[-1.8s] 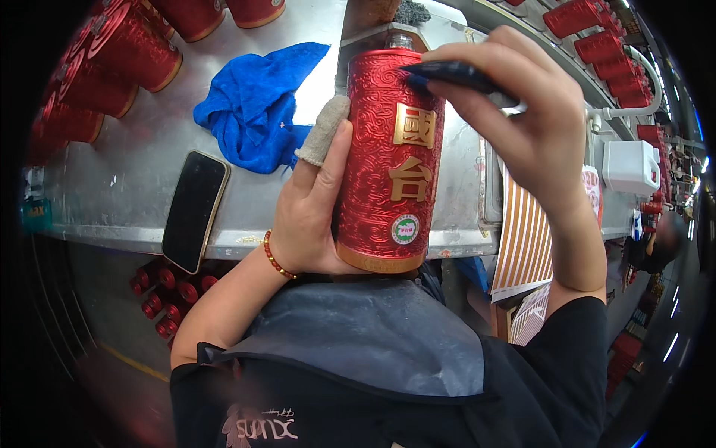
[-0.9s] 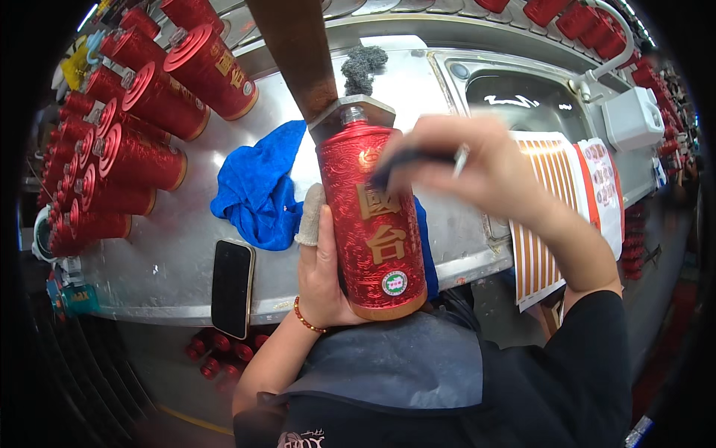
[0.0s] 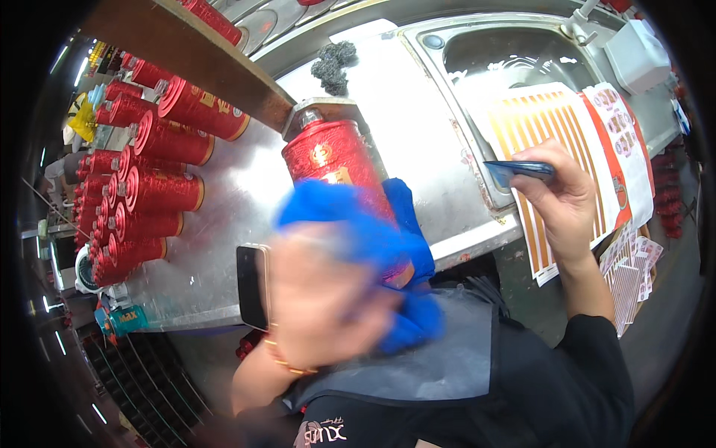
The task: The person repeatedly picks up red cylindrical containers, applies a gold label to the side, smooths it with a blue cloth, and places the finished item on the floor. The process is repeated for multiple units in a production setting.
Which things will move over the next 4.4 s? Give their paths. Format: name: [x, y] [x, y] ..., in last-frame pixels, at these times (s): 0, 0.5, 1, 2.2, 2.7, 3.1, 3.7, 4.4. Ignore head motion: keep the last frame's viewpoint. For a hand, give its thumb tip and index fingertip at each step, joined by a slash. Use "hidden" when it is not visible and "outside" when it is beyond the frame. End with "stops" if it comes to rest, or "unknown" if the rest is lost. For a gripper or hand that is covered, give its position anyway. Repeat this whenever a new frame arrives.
red bottle with gold characters: [345, 185] [345, 185] [345, 185] [352, 208] [359, 208] [362, 209] [369, 200] [369, 203]
crumpled blue cloth: [349, 241] [349, 198] [348, 195] [260, 210] stops
dark blue scraper: [519, 171] [507, 176] [498, 169] [349, 166] [348, 163] [355, 190] [366, 231] [368, 225]
left hand: [370, 269]/[367, 241] [396, 261]/[393, 187] [388, 249]/[396, 215] [289, 162]/[309, 139] [295, 160]/[315, 137] [301, 150]/[316, 131] [300, 144]/[324, 128] [315, 109]/[341, 117]
right hand: [508, 186]/[511, 160] [498, 188]/[502, 163] [486, 181]/[488, 155] [384, 178]/[335, 166] [385, 165]/[334, 146] [385, 233]/[356, 229] [394, 240]/[348, 244] [399, 225]/[351, 226]

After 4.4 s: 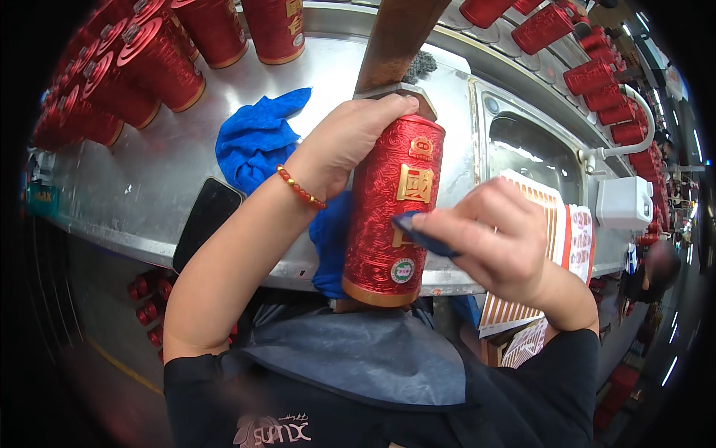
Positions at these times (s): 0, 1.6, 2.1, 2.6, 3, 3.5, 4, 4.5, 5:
red bottle with gold characters: [395, 208] [137, 400] [196, 426] [247, 434] [300, 423] [308, 423] [297, 441] hidden hidden
red embossed bottle: hidden hidden hidden hidden hidden hidden hidden outside [494, 0]
left hand: [415, 100]/[420, 120] [124, 386]/[119, 375] [193, 431]/[194, 436] [249, 436]/[253, 439] [302, 429]/[310, 431] [314, 428]/[323, 432] [252, 418]/[252, 414] [102, 365]/[98, 354] [82, 193]/[87, 171]

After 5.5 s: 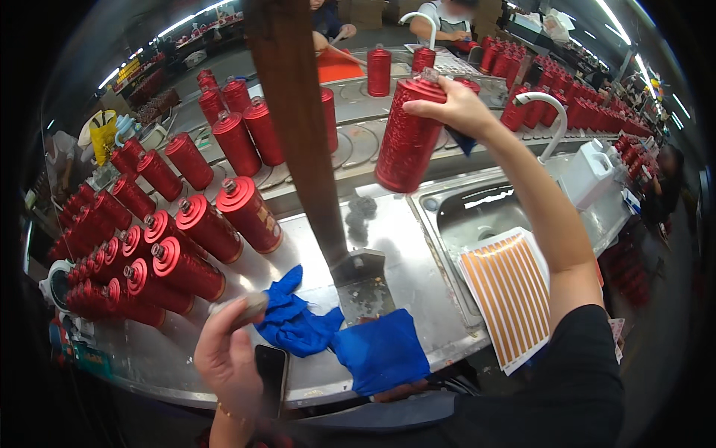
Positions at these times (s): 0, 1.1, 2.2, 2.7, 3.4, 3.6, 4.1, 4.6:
red embossed bottle: [409, 134] [376, 325] stops
dark blue scraper: [461, 139] [431, 306] hidden hidden [522, 349] [477, 392] [467, 383] [464, 381]
gold label strip: hidden hidden [538, 252] [489, 376] [422, 367] [433, 383] [400, 380] [397, 380]
left hand: [243, 330]/[243, 296] [364, 318]/[353, 288] [408, 387]/[355, 317] [489, 420]/[500, 357] [398, 406]/[402, 398] [420, 408]/[424, 397] [378, 393]/[378, 386] [370, 394]/[368, 390]
right hand: [403, 112]/[418, 94] [384, 280]/[376, 264] [534, 221]/[534, 221] [515, 351]/[491, 356] [498, 327]/[489, 309] [444, 406]/[420, 371] [418, 381]/[427, 375] [418, 377]/[424, 372]

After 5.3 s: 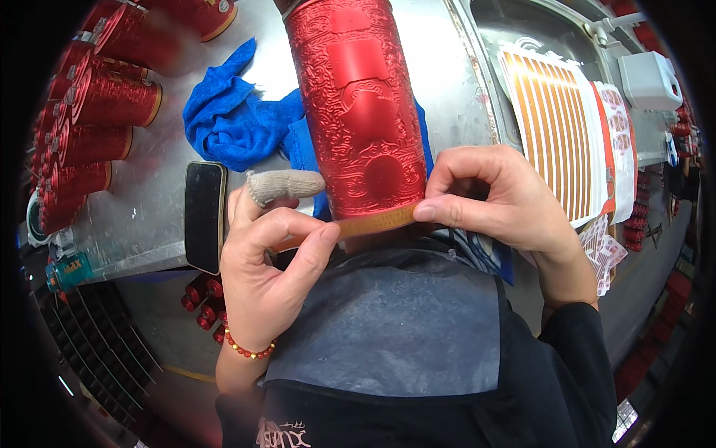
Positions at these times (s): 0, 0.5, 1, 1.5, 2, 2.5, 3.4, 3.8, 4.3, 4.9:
red embossed bottle: [358, 109] [358, 109] [358, 109] [364, 110] [368, 110] [383, 106] [389, 101] [384, 101] [369, 108] [362, 116]
dark blue scraper: [497, 258] [499, 254] [493, 253] [496, 252] [492, 247] [500, 243] [503, 227] [496, 230] [489, 234] [512, 254]
gold label strip: [377, 222] [379, 221] [381, 220] [392, 219] [397, 218] [398, 213] [414, 208] [429, 209] [414, 218] [388, 220]
left hand: [335, 235]/[328, 231] [338, 235]/[330, 231] [340, 228]/[329, 228] [347, 228]/[331, 230] [349, 223]/[333, 226] [383, 216]/[332, 130] [358, 247]/[349, 208] [381, 264]/[395, 246] [419, 209]/[363, 116] [398, 225]/[309, 123]
right hand: [416, 217]/[435, 217] [417, 214]/[437, 216] [418, 212]/[441, 215] [428, 208]/[455, 211] [430, 207]/[460, 208] [444, 206]/[470, 204] [455, 196]/[476, 192] [449, 197]/[466, 194] [433, 209]/[454, 202] [440, 230]/[467, 218]

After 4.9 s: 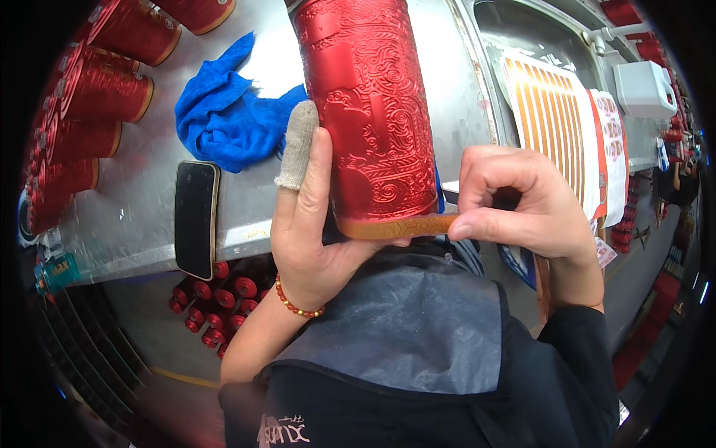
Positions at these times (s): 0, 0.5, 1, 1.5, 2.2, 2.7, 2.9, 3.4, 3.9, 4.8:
dark blue scraper: [518, 262] [506, 251] [518, 254] [505, 242] [511, 242] [503, 241] [501, 242] [510, 248] [504, 247] [495, 158]
gold label strip: [394, 227] [386, 229] [397, 230] [386, 233] [395, 229] [389, 234] [418, 219] [394, 231] [383, 234] [394, 228]
left hand: [401, 231]/[314, 124] [387, 229]/[314, 140] [393, 227]/[343, 152] [367, 229]/[330, 173] [408, 216]/[363, 130] [383, 262]/[343, 205] [403, 258]/[414, 243] [413, 220]/[367, 124] [394, 236]/[308, 136] [394, 214]/[329, 85]
right hand: [447, 239]/[474, 226] [437, 224]/[459, 212] [446, 231]/[466, 217] [430, 220]/[449, 205] [440, 219]/[459, 210] [431, 216]/[449, 204] [429, 216]/[447, 206] [439, 216]/[451, 213] [432, 215]/[444, 210] [489, 184]/[472, 144]

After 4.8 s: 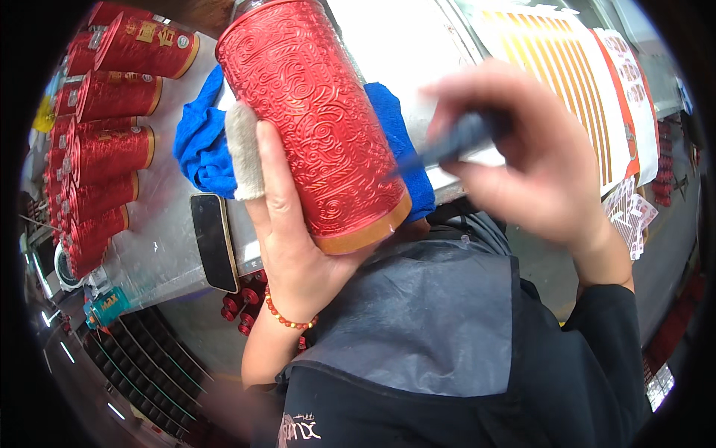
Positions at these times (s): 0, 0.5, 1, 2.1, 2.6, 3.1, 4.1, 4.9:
red embossed bottle: [315, 125] [322, 133] [313, 131] [307, 117] [316, 116] [318, 112] [317, 111] [312, 109]
dark blue scraper: [450, 143] [410, 246] [407, 224] [385, 237] [381, 241] [383, 242] [392, 237] [383, 241]
gold label strip: [367, 234] [366, 232] [347, 234] [343, 237] [350, 231] [357, 228] [356, 233] [355, 236]
left hand: [380, 213]/[258, 118] [371, 190]/[264, 108] [353, 234]/[252, 120] [373, 120]/[265, 33] [357, 108]/[267, 38] [353, 108]/[255, 40] [366, 112]/[234, 49] [357, 111]/[232, 50]
right hand: [447, 177]/[417, 134] [437, 264]/[409, 267] [444, 255]/[416, 256] [435, 263]/[390, 257] [434, 271]/[388, 255] [436, 276]/[390, 254] [444, 263]/[399, 251] [436, 264]/[394, 258]

